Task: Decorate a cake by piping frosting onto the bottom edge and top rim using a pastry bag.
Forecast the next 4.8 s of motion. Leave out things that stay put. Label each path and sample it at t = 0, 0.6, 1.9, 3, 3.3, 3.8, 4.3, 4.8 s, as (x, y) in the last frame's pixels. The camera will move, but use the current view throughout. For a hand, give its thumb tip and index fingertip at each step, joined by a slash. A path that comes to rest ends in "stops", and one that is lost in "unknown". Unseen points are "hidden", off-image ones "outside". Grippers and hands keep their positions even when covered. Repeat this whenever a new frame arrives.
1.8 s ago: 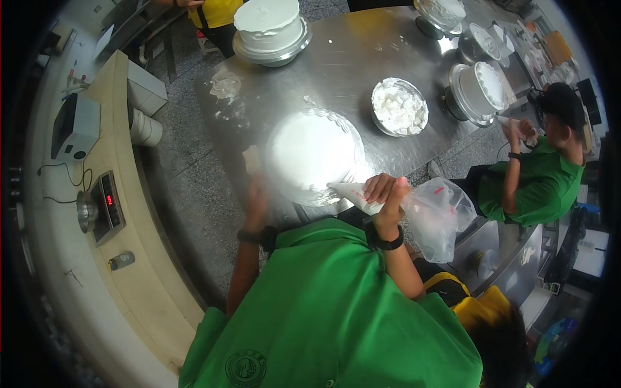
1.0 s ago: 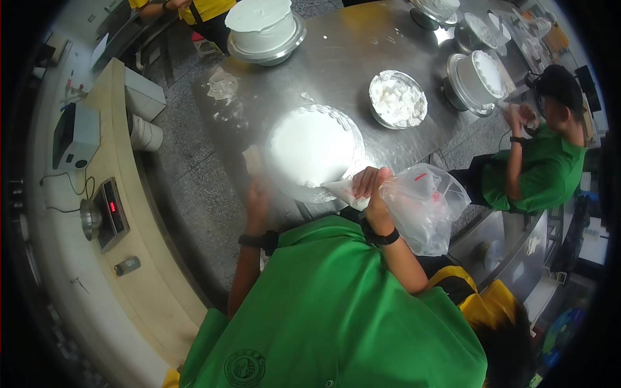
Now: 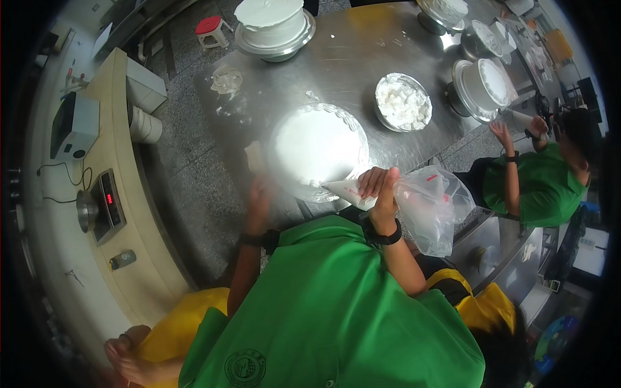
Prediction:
clear pastry bag of white frosting: (396, 197) (400, 196) (406, 196) (406, 192) (407, 191) (417, 191) (411, 193) (407, 191)
right hand: (394, 170)/(378, 195) (398, 170)/(382, 193) (400, 169)/(385, 192) (409, 164)/(392, 188) (407, 165)/(391, 189) (421, 166)/(402, 189) (402, 167)/(389, 189) (407, 164)/(391, 188)

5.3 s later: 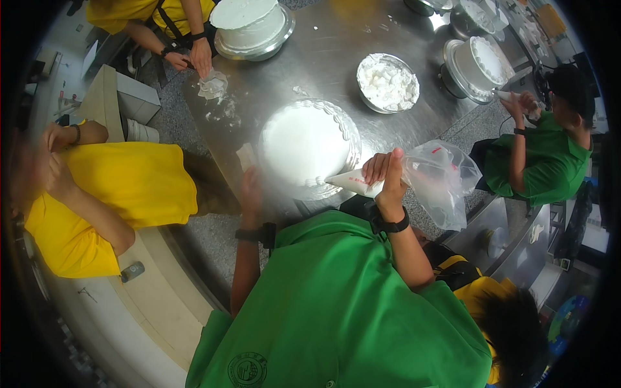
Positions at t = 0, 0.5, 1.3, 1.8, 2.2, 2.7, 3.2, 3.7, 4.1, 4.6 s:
clear pastry bag of white frosting: (400, 179) (412, 179) (405, 186) (397, 188) (395, 189) (398, 193) (403, 191) (411, 192) (406, 193) (397, 189)
left hand: (258, 178)/(251, 166) (259, 180)/(250, 166) (257, 182)/(256, 173) (257, 175)/(254, 165) (260, 180)/(256, 169) (261, 182)/(258, 170) (261, 182)/(257, 170) (261, 194)/(257, 183) (269, 198)/(263, 180) (265, 188)/(259, 173)
right hand: (399, 151)/(384, 177) (411, 152)/(397, 180) (401, 157)/(386, 186) (371, 163)/(366, 178) (372, 171)/(368, 176) (387, 165)/(376, 186) (392, 163)/(380, 186) (410, 164)/(394, 189) (391, 167)/(383, 187) (374, 172)/(372, 167)

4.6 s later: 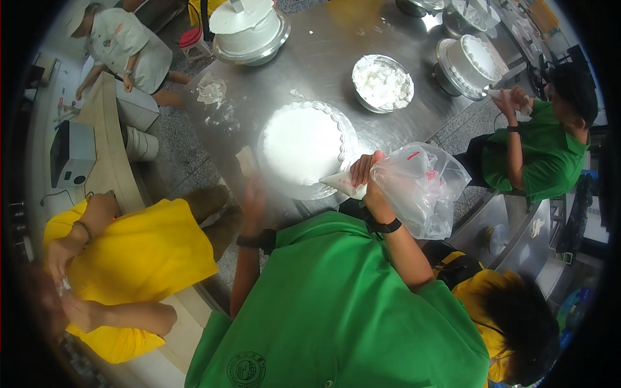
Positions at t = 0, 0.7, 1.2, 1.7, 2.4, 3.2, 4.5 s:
clear pastry bag of white frosting: (392, 181) (391, 180) (393, 176) (401, 172) (397, 171) (384, 174) (385, 171)
right hand: (368, 165)/(366, 161) (374, 154)/(368, 175) (382, 151)/(370, 171) (418, 148)/(404, 170) (397, 142)/(382, 170) (365, 148)/(361, 169) (375, 147)/(364, 167)

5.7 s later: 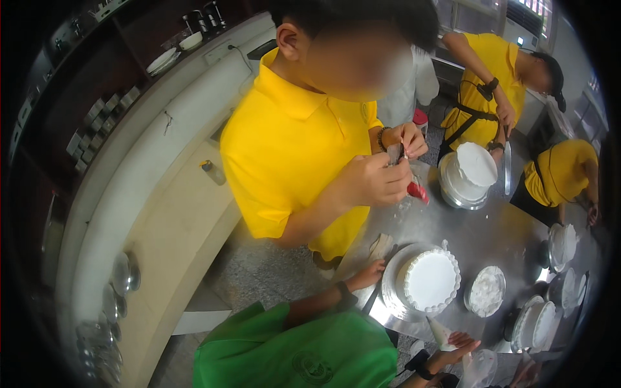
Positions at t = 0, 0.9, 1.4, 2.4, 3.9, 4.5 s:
clear pastry bag of white frosting: (456, 346) (448, 351) (439, 346) (447, 345) (450, 367) (438, 373)
left hand: (380, 275)/(385, 262) (368, 272)/(375, 260) (367, 270)/(375, 257) (368, 270)/(375, 257) (365, 270)/(371, 259) (359, 293)/(367, 285)
right hand: (480, 342)/(461, 348) (463, 333)/(442, 338) (450, 325)/(437, 330) (455, 325)/(444, 328) (468, 357)/(449, 360) (456, 366)/(439, 368)

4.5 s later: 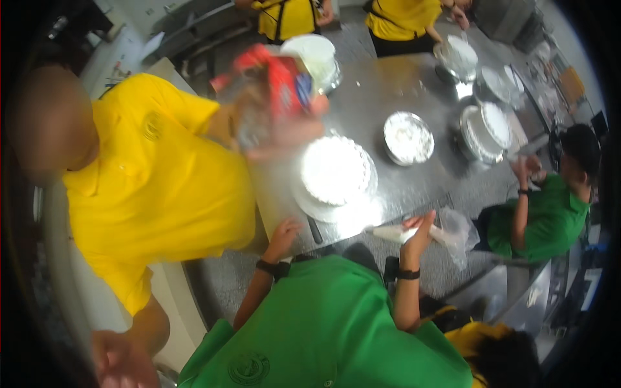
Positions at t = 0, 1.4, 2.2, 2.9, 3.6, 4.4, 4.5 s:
right hand: (433, 213)/(419, 227) (431, 183)/(423, 177) unknown

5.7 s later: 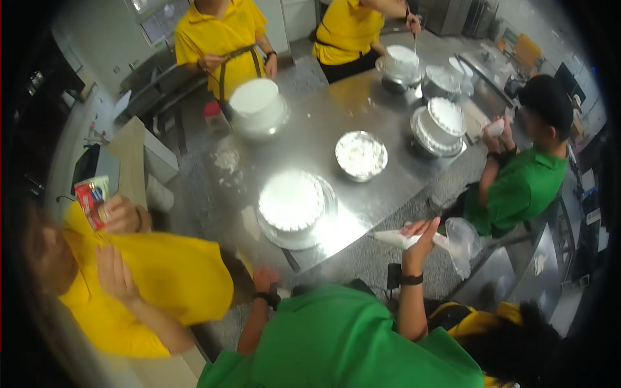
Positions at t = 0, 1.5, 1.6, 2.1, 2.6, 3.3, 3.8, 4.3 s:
clear pastry bag of white frosting: (423, 239) (386, 247) (385, 246) (381, 246) (366, 258) (330, 266) (330, 265) (348, 278)
left hand: (266, 268)/(270, 270) (267, 275)/(272, 278) (265, 273)/(270, 276) (280, 278)/(279, 274) (281, 272)/(281, 263) (274, 265)/(271, 251) (275, 264)/(271, 249) (270, 267)/(265, 255)
right hand: (439, 221)/(422, 235) (396, 227)/(382, 245) (396, 225)/(383, 243) (394, 224)/(379, 243) (383, 242)/(365, 259) (349, 271)/(328, 272) (352, 265)/(327, 270) (371, 268)/(350, 283)

